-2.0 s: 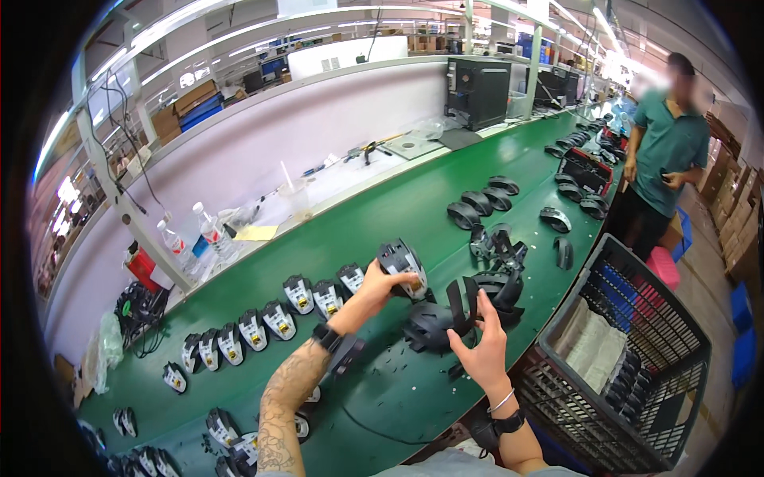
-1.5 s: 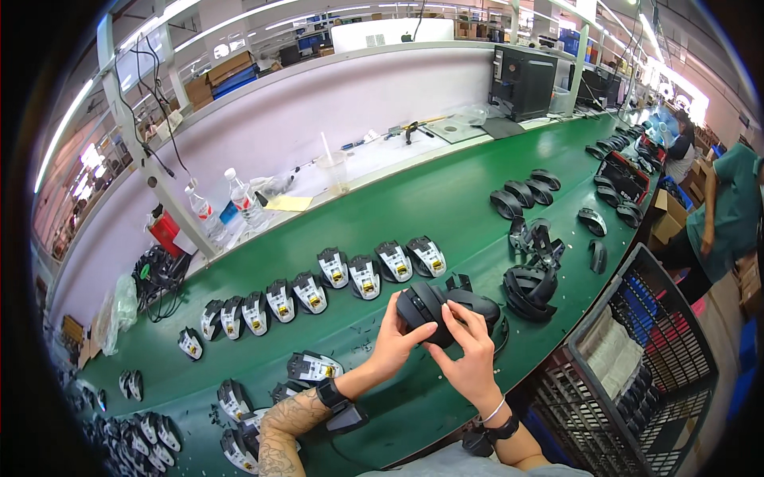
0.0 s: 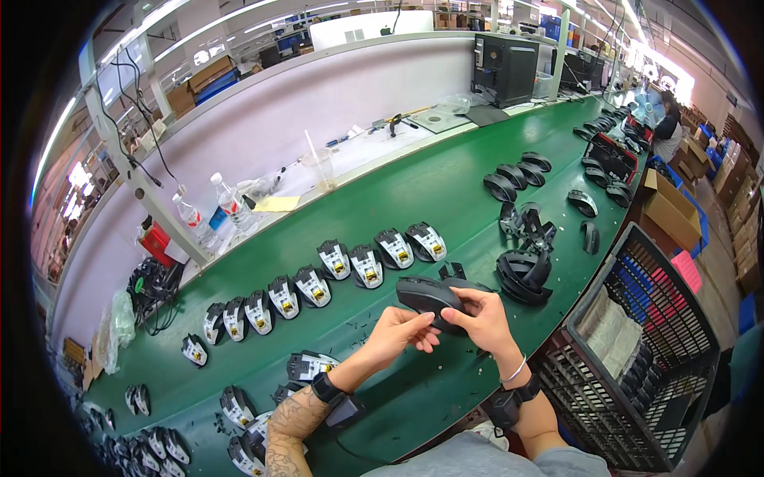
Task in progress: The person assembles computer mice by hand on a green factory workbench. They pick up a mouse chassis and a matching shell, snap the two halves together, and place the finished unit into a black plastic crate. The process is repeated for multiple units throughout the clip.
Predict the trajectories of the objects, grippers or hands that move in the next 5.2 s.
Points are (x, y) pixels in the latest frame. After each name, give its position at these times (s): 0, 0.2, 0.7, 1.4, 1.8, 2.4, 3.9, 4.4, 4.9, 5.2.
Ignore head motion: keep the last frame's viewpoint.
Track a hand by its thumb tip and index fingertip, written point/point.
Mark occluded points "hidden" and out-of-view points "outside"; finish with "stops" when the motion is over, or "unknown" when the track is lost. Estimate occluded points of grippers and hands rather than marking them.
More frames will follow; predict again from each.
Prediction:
black mouse top shell: (430, 298) (429, 267) (458, 212) (479, 205) stops
silver and black mouse chassis: (426, 241) (426, 241) (426, 241) (426, 241) (426, 241) (449, 213) hidden hidden hidden hidden
black mouse top shell: hidden hidden (459, 298) (465, 292) (504, 283) (519, 277) (438, 293) (444, 293) (435, 297) (427, 293)
left hand: (432, 313)/(437, 332) (429, 285)/(439, 299) (447, 312)/(449, 288) (452, 288)/(458, 287) (469, 258)/(470, 252) (456, 237)/(434, 197) (448, 327)/(412, 255) (445, 314)/(421, 271) (445, 310)/(414, 279) (435, 303)/(412, 267)
right hand: (444, 312)/(447, 291) (446, 279)/(451, 260) (460, 228)/(475, 214) (465, 319)/(477, 269) (496, 305)/(508, 266) (515, 305)/(525, 273) (442, 328)/(468, 291) (449, 325)/(466, 286) (437, 330)/(449, 287) (469, 302)/(457, 308)

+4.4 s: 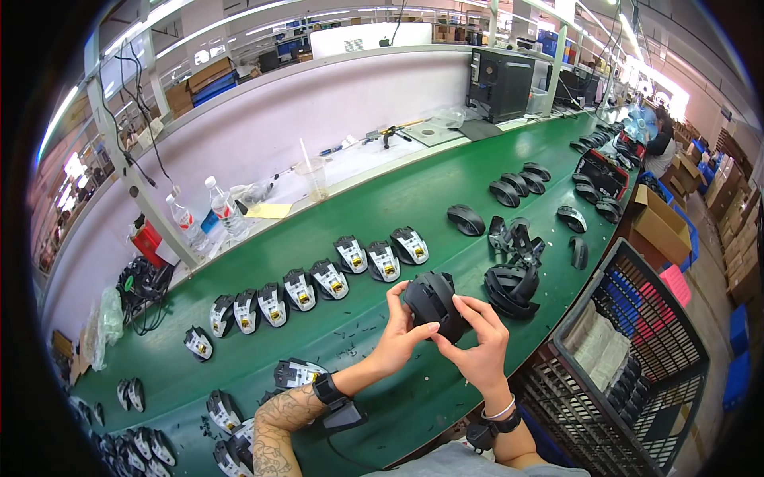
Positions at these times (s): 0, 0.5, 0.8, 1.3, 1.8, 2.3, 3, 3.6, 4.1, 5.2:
black mouse top shell: (434, 304) (428, 308) (421, 305) (419, 304) (417, 301) (427, 302) (426, 303) (431, 307) (437, 317) (432, 326)
left hand: (436, 324)/(412, 282) (436, 321)/(405, 289) (427, 314)/(404, 278) (424, 313)/(406, 286) (415, 304)/(405, 288) (397, 286)/(412, 288) (406, 291)/(408, 290) (426, 323)/(404, 299) (419, 346)/(396, 305) (427, 352)/(419, 323)
right hand: (439, 336)/(457, 298) (427, 340)/(440, 298) (460, 314)/(447, 320) (455, 312)/(446, 322) (435, 323)/(439, 334) (425, 333)/(447, 286) (431, 334)/(449, 288) (438, 333)/(468, 299) (484, 331)/(475, 296) (446, 346)/(449, 327)

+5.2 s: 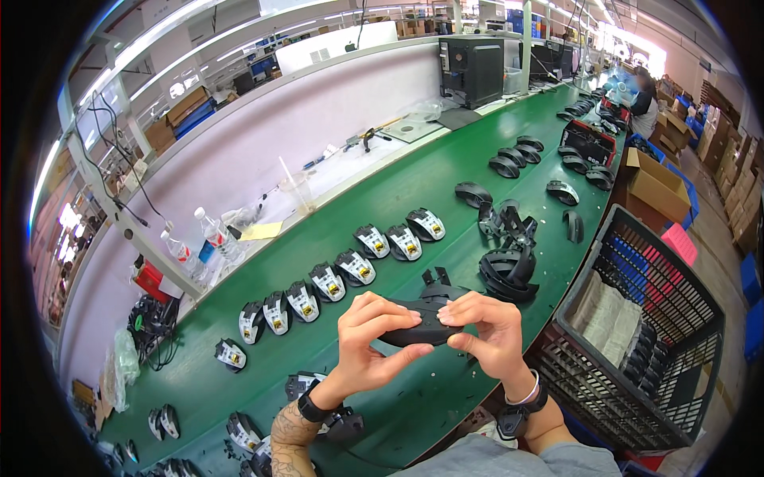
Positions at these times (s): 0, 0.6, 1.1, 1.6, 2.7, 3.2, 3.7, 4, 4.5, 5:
black mouse top shell: (421, 322) (427, 311) (429, 306) (419, 292) (453, 195) (468, 187) stops
silver and black mouse chassis: (425, 224) (425, 224) (425, 224) (425, 224) (425, 224) (430, 214) (434, 205) (436, 200) (433, 194) (429, 198)
silver and black mouse chassis: (403, 242) (403, 242) (403, 242) (403, 242) (403, 242) (408, 233) (414, 217) (409, 214) (408, 217) (416, 218)
silver and black mouse chassis: (371, 241) (371, 241) (371, 241) (371, 241) (371, 241) (371, 241) (371, 241) (371, 241) (377, 225) (385, 228)
silver and black mouse chassis: (355, 267) (355, 267) (355, 267) (355, 267) (355, 267) (355, 267) (355, 267) (355, 267) (355, 267) (377, 259)
silver and black mouse chassis: (327, 281) (327, 281) (327, 281) (327, 281) (327, 281) (327, 281) (327, 281) (327, 281) (327, 281) (337, 265)
silver and black mouse chassis: (276, 312) (276, 312) (276, 312) (276, 312) (276, 312) (269, 310) (263, 307) (260, 312) (250, 309) (250, 309)
silver and black mouse chassis: (251, 322) (251, 322) (251, 322) (251, 322) (251, 322) (244, 323) (238, 324) (233, 326) (229, 318) (229, 318)
left hand: (428, 347)/(415, 320) (389, 292)/(411, 283) (413, 314)/(413, 283) (373, 277)/(403, 289) (263, 335)/(239, 311) unknown
right hand: (446, 339)/(446, 320) (440, 333)/(450, 280) (446, 323)/(458, 282) (431, 290)/(425, 294) (464, 204)/(467, 199) (407, 229)/(405, 204) (409, 200)/(414, 200) (390, 221)/(402, 201) (384, 228)/(398, 205) (418, 221)/(422, 196)

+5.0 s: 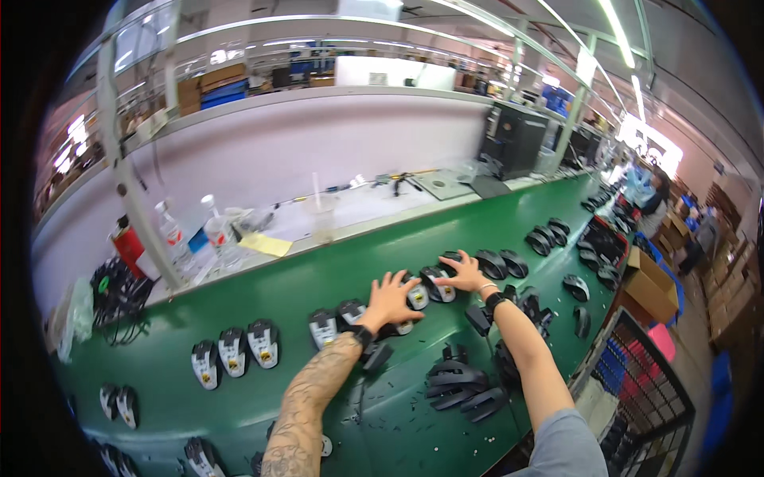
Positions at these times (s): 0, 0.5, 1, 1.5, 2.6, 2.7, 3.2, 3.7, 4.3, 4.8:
silver and black mouse chassis: (454, 265) (407, 287) (382, 323) (406, 337) (452, 353) (452, 353) (387, 318) (479, 373) hidden hidden
black mouse top shell: hidden hidden hidden (437, 372) (476, 383) (483, 380) (485, 378) (479, 384) (423, 405) (404, 399)
silver and black mouse chassis: (438, 283) (395, 310) (369, 353) (393, 344) stops
silver and black mouse chassis: (413, 290) (370, 322) (323, 353) (362, 356) stops
silver and black mouse chassis: (396, 320) (347, 353) (345, 383) stops
silver and black mouse chassis: (353, 316) (301, 344) hidden hidden hidden hidden hidden (303, 382) stops
left hand: (421, 317)/(417, 279) (367, 344)/(370, 309) (309, 349)/(311, 329) (402, 335)/(407, 315) (433, 340)/(437, 344) (405, 304)/(395, 288) (363, 289)/(342, 286) (427, 339)/(415, 330) (413, 396)/(408, 382) (417, 410)/(384, 377)
right hand: (436, 284)/(443, 259) (385, 311)/(391, 287) (360, 341)/(365, 300) (452, 379)/(439, 358) (458, 405)/(483, 363) (463, 398)/(490, 360) (467, 398)/(487, 372) (469, 406)/(498, 369) (422, 432)/(442, 396) (445, 402)/(434, 410)

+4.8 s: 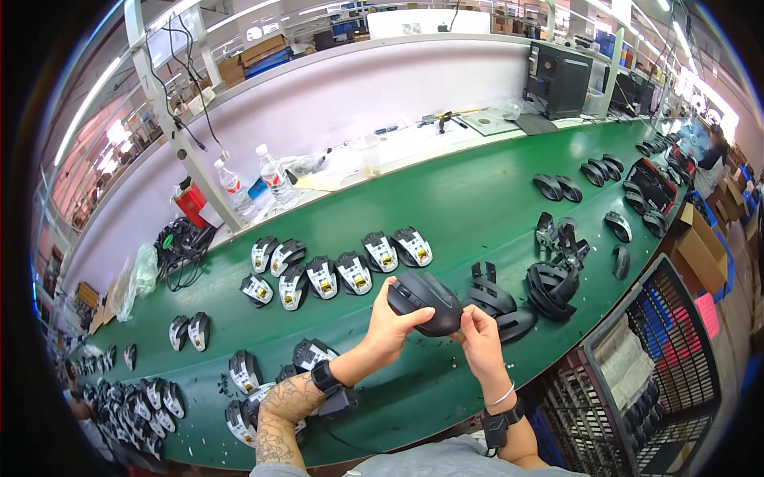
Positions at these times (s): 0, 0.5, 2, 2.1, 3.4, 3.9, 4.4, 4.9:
black mouse top shell: (426, 302) (425, 308) (430, 299) (430, 299) (450, 261) (488, 213) (505, 211) (505, 211)
silver and black mouse chassis: (412, 247) (412, 247) (412, 247) (412, 247) (412, 247) (412, 247) (432, 239) (434, 237)
silver and black mouse chassis: (286, 256) (286, 256) (286, 256) (286, 256) (286, 256) (286, 256) (286, 256) (269, 277)
silver and black mouse chassis: (263, 254) (263, 254) (263, 254) (263, 254) (263, 254) (263, 254) (263, 254) (243, 286)
silver and black mouse chassis: (257, 290) (257, 290) (257, 290) (257, 290) (257, 290) (283, 285) (236, 285) (236, 285)
left hand: (433, 310)/(411, 280) (397, 279)/(416, 287) (433, 314)/(436, 326) (433, 313)/(436, 326) (436, 274)/(437, 301) (293, 268)/(266, 260) (294, 246)/(278, 227) (282, 275)/(271, 262)
right hand: (465, 310)/(456, 319) (461, 314)/(456, 324) (458, 317)/(443, 330) (458, 318)/(442, 330) (457, 286)/(462, 244) (491, 231)/(493, 201) (423, 253)/(421, 215) (407, 259)/(405, 231)

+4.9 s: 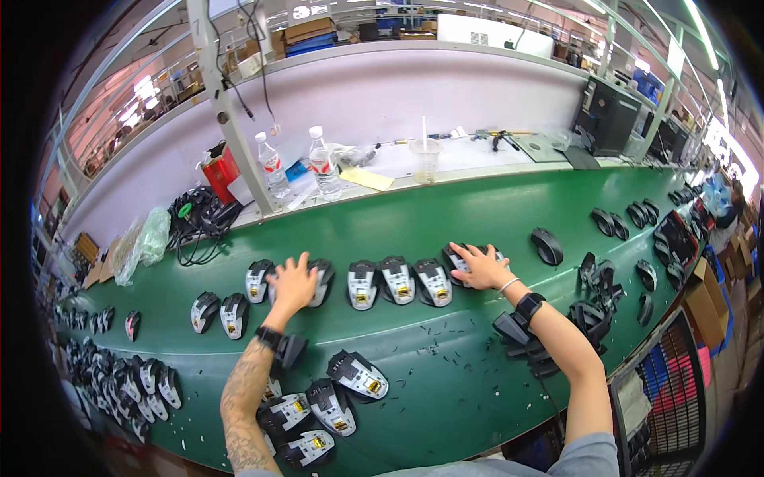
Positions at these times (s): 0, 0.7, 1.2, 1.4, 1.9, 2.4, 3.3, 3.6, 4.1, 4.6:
silver and black mouse chassis: (489, 260) (452, 278) (452, 278) (452, 278) (452, 278) (476, 277) hidden hidden hidden hidden
black mouse top shell: hidden (530, 324) (527, 331) (523, 338) (543, 332) (541, 337) (512, 337) (498, 328) (493, 330) (489, 330)
silver and black mouse chassis: (460, 262) (460, 295) stops
silver and black mouse chassis: (318, 281) (330, 327) stops
silver and black mouse chassis: (282, 286) (306, 342) stops
left hand: (315, 272)/(304, 255) (356, 310)/(351, 284) (508, 317)/(510, 327) (511, 318)/(508, 335) (461, 270)/(433, 241) (485, 268)/(476, 260) (505, 318)/(507, 311) (507, 341)/(489, 306) (504, 341)/(491, 307) (493, 327)/(487, 315)
right hand: (453, 276)/(454, 247) (524, 342)/(538, 315) (521, 346)/(538, 314) (518, 354)/(537, 321) (528, 354)/(543, 333) (523, 358)/(553, 330) (501, 361)/(533, 331) (517, 352)/(531, 325) (521, 347)/(513, 360) (502, 354)/(496, 352)

